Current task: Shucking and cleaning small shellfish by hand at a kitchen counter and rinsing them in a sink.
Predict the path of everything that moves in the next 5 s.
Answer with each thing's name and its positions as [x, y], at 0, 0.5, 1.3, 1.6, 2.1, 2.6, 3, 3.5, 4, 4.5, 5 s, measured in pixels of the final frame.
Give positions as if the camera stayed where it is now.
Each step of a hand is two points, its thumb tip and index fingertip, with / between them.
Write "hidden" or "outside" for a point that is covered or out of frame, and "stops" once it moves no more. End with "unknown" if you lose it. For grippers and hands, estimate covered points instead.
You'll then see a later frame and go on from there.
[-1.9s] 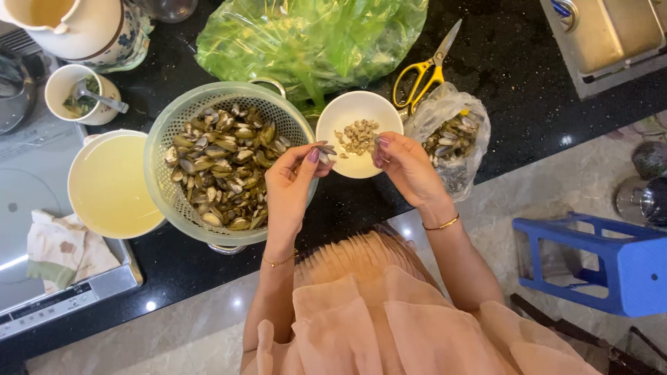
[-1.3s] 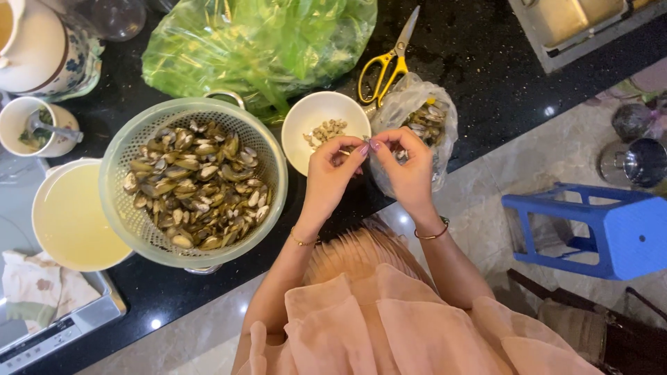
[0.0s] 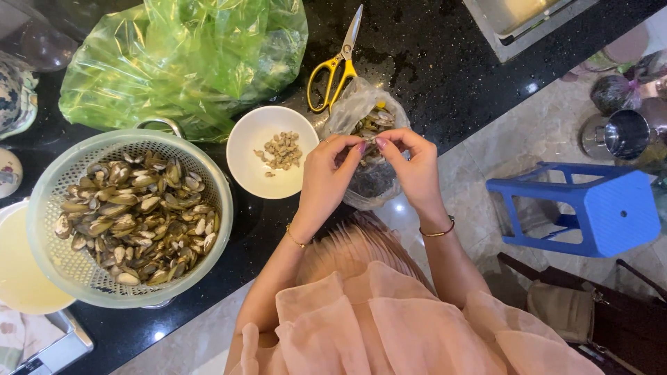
small clam: hidden hidden hidden hidden [300, 159] [274, 175] [302, 186] hidden hidden hidden hidden
left hand: [361, 148]/[361, 144] [365, 142]/[364, 138] [365, 142]/[368, 133] [352, 142]/[355, 128] [302, 154]/[303, 137] [279, 174]/[271, 155] [293, 187]/[289, 166] [273, 196]/[280, 192] [186, 216]/[225, 192] [159, 242]/[146, 232] [209, 269]/[189, 253]
right hand: [380, 142]/[377, 141] [380, 140]/[377, 139] [384, 139]/[377, 138] [387, 129]/[387, 119] [393, 120]/[388, 116] [390, 125]/[391, 118] [307, 199]/[302, 178] [366, 138]/[370, 122] [320, 212]/[307, 199] [282, 352]/[226, 372] [164, 203]/[153, 189]

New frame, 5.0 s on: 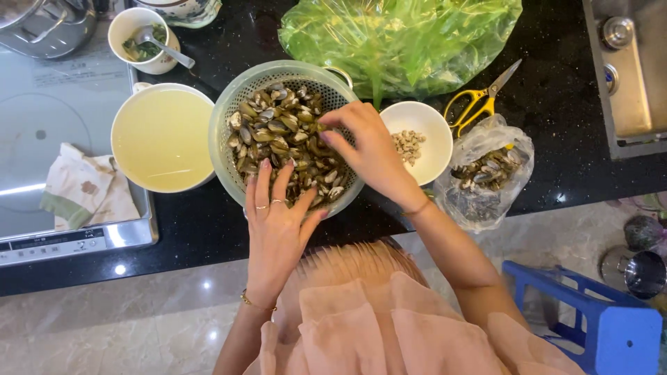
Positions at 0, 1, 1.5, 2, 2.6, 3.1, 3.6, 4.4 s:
small clam: hidden hidden hidden hidden hidden [350, 146] [390, 155] [385, 144]
left hand: [323, 213]/[312, 191] [329, 188]/[327, 178] [372, 176]/[371, 164] [389, 189]/[390, 181] [306, 174]/[298, 160] [343, 160]/[324, 124] [382, 162]/[379, 130] [378, 151]/[372, 121]
right hand: [324, 138]/[325, 122] [340, 115]/[340, 113] [479, 167]/[480, 162] [473, 153]/[480, 142] [305, 120]/[305, 109] [362, 149]/[360, 146] [395, 158]/[402, 150] [414, 151]/[415, 138]

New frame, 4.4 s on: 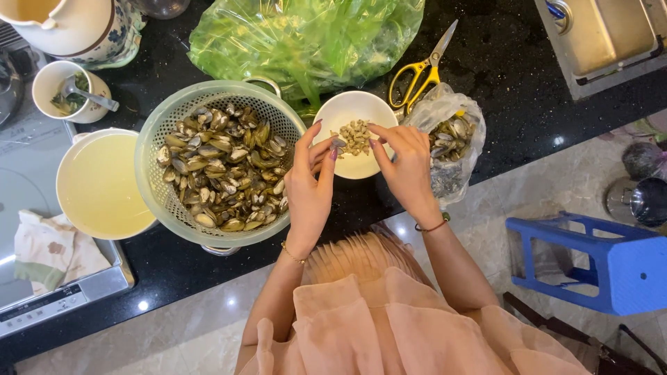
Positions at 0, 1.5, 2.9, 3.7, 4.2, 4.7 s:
small clam: hidden hidden [324, 147] [355, 151] hidden hidden
left hand: [333, 153]/[318, 124] [283, 188]/[245, 165] [314, 152]/[315, 139] [343, 157]/[342, 144] [375, 170]/[375, 165] [332, 164]/[361, 166]
right hand: [372, 142]/[370, 129] [277, 151]/[278, 138] [334, 149]/[323, 138] [368, 159]/[367, 143] [446, 147]/[446, 143] [454, 134]/[456, 131]

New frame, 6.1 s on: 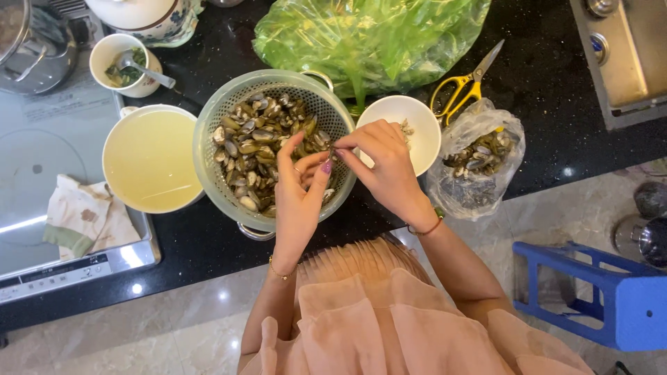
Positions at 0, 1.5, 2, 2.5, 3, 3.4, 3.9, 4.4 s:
small clam: [332, 153] [368, 153] [354, 147] [396, 161] hidden hidden hidden hidden
left hand: [327, 167]/[301, 134] [358, 159]/[341, 128] [344, 152]/[321, 119] [391, 167]/[375, 125] [357, 158]/[357, 160] [315, 167]/[322, 170] [288, 174]/[262, 154] [286, 171]/[262, 152]
right hand: [340, 153]/[342, 147] [378, 159]/[383, 155] [400, 143]/[400, 135] [405, 169]/[403, 156] [489, 137]/[498, 122] [367, 129]/[368, 117] [278, 127]/[277, 119] [259, 99]/[271, 90]

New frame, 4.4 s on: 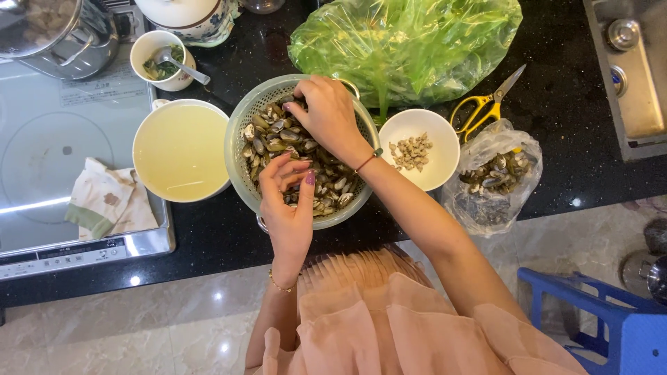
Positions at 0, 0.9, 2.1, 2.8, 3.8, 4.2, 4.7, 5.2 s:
small clam: hidden hidden hidden hidden [329, 137] [358, 158] [378, 163] [389, 164]
left hand: [309, 176]/[288, 155] [385, 185]/[371, 155] [357, 165]/[383, 162] [328, 180]/[342, 196] [317, 166]/[291, 143] [349, 169]/[324, 138] [367, 172]/[343, 140] [378, 173]/[357, 139]
right hand: [287, 104]/[299, 97] [439, 157]/[441, 151] [433, 156]/[434, 146] [356, 152]/[362, 152] [346, 139]/[347, 136] [370, 165]/[368, 164] [384, 171]/[389, 161] [397, 170]/[400, 163]

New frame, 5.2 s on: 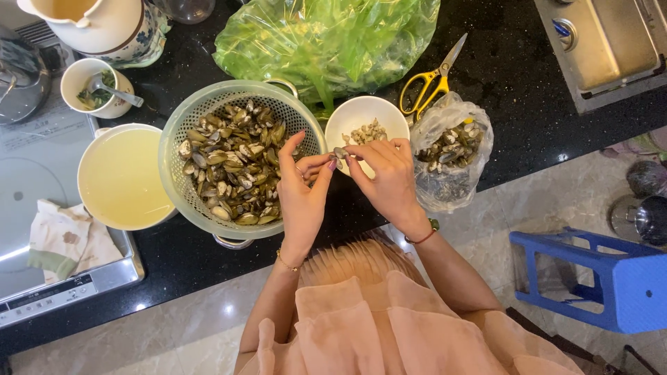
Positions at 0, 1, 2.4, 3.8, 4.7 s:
left hand: [331, 164]/[303, 134] [333, 161]/[307, 133] [274, 179]/[282, 180] [311, 170]/[302, 153] [321, 172]/[303, 153]
right hand: [349, 159]/[350, 151] [384, 141]/[385, 126] [329, 144]/[335, 140] [329, 175]/[328, 156] [340, 171]/[346, 166]

